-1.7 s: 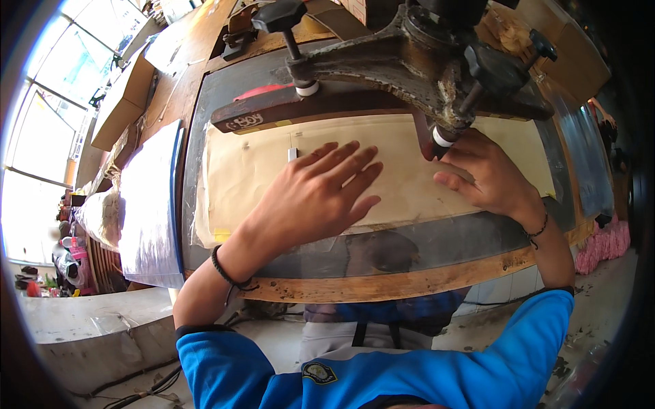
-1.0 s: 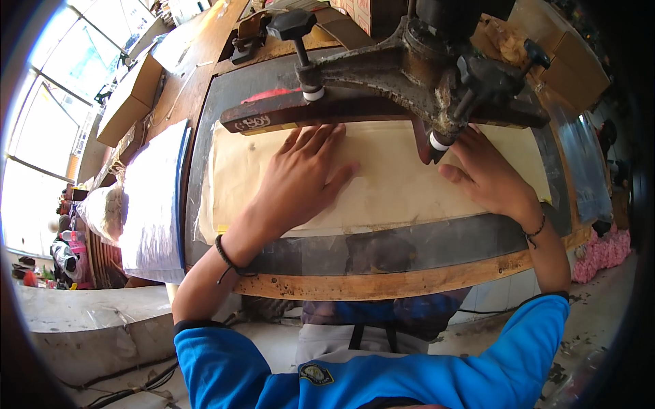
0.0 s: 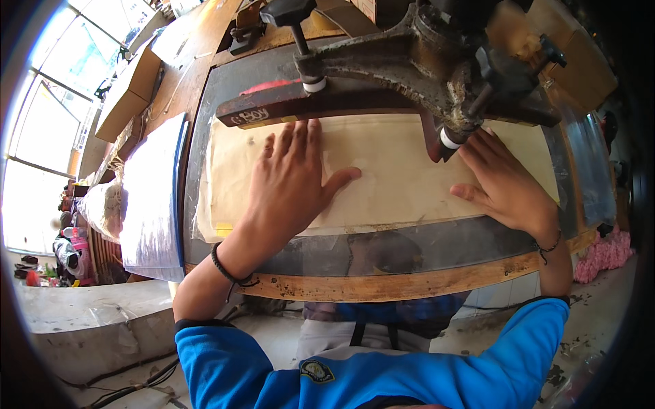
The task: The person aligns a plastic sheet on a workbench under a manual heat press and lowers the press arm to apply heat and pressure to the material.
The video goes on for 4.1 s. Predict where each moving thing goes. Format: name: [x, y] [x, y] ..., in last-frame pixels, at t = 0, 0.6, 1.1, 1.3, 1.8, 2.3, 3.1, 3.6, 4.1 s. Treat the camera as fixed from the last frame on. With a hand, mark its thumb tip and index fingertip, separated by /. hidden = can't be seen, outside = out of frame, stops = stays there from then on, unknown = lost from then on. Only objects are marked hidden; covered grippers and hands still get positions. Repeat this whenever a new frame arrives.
left hand: [350, 169]/[311, 119] [331, 166]/[274, 121] [316, 202]/[272, 118] stops
right hand: [455, 190]/[457, 135] [456, 190]/[456, 137] [454, 190]/[454, 135] [455, 188]/[455, 135] [456, 188]/[457, 136] [457, 194]/[458, 138] [456, 188]/[456, 162] [453, 195]/[467, 182] [449, 185]/[465, 177]

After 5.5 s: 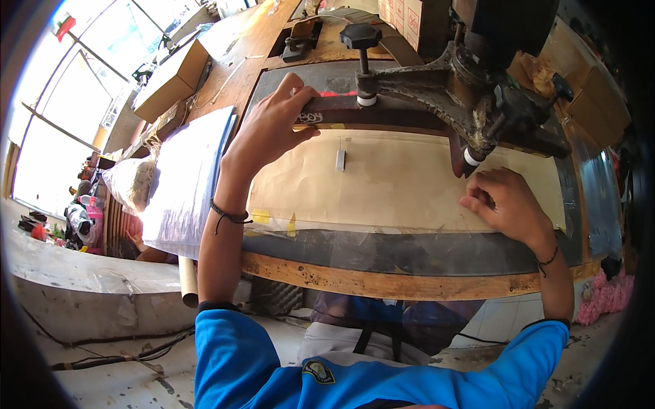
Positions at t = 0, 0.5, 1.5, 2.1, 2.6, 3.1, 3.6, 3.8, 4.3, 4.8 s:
clear plastic sheet: [397, 223] [398, 224] [405, 222] [406, 221] [407, 218] [406, 223] [409, 211] [408, 208] [406, 215] [403, 221]
left hand: [314, 130]/[317, 97] [313, 130]/[311, 100] [324, 127]/[311, 103] [316, 90]/[311, 101] [284, 77]/[308, 99] [276, 72]/[307, 99] [266, 74]/[300, 97] [277, 78]/[306, 102] [290, 86]/[296, 103] [291, 91]/[292, 101]
right hand: [465, 203]/[477, 196] [465, 204]/[478, 197] [463, 203]/[471, 197] [567, 112]/[556, 123] [560, 112]/[553, 133] [562, 112]/[556, 132] [558, 115]/[543, 126] [554, 118]/[545, 126] [562, 120]/[558, 136] [563, 118]/[564, 137]

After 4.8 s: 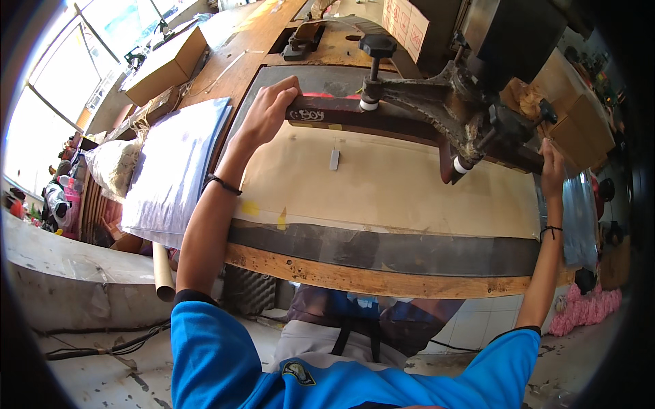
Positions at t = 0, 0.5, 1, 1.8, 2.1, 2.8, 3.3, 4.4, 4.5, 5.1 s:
left hand: [293, 86]/[290, 96] [292, 87]/[290, 94] [290, 87]/[290, 95] [290, 87]/[291, 96] [287, 87]/[289, 96] [285, 88]/[289, 97] [267, 76]/[277, 99] [256, 84]/[258, 93] [251, 80]/[256, 91] [250, 78]/[255, 91]
right hand: [546, 137]/[545, 155] [550, 136]/[547, 153] [549, 137]/[547, 155] [546, 137]/[544, 154] [546, 136]/[544, 154] [545, 136]/[544, 153] [545, 136]/[541, 152] [562, 141]/[550, 161] [562, 142]/[551, 162] [572, 145]/[562, 164]

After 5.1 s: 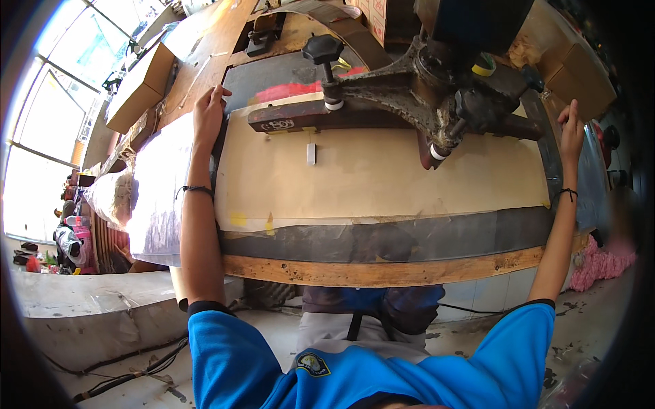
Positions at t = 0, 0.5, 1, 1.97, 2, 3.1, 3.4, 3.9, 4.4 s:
left hand: [220, 86]/[229, 96] [198, 83]/[214, 92] [294, 257]/[290, 257] [302, 233]/[296, 241] [301, 233]/[296, 241] [298, 226]/[290, 239] stops
right hand: [573, 102]/[565, 122] [591, 114]/[578, 130] [518, 244]/[504, 254] [515, 226]/[503, 240] stops

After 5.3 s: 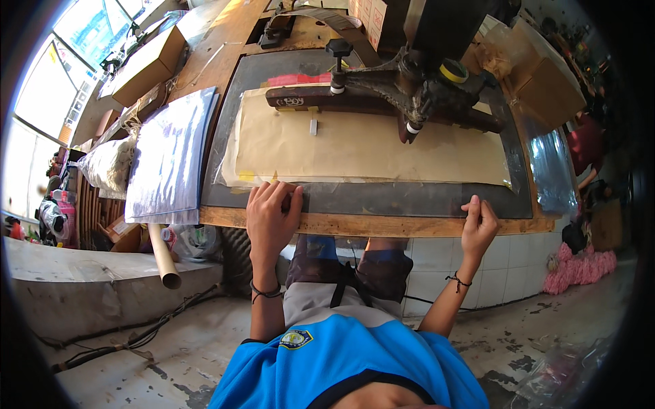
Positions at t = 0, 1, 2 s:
clear plastic sheet: [363, 175] [361, 172] [349, 174]
right hand: [474, 195]/[466, 208] [474, 194]/[466, 208] [372, 197]/[386, 160]

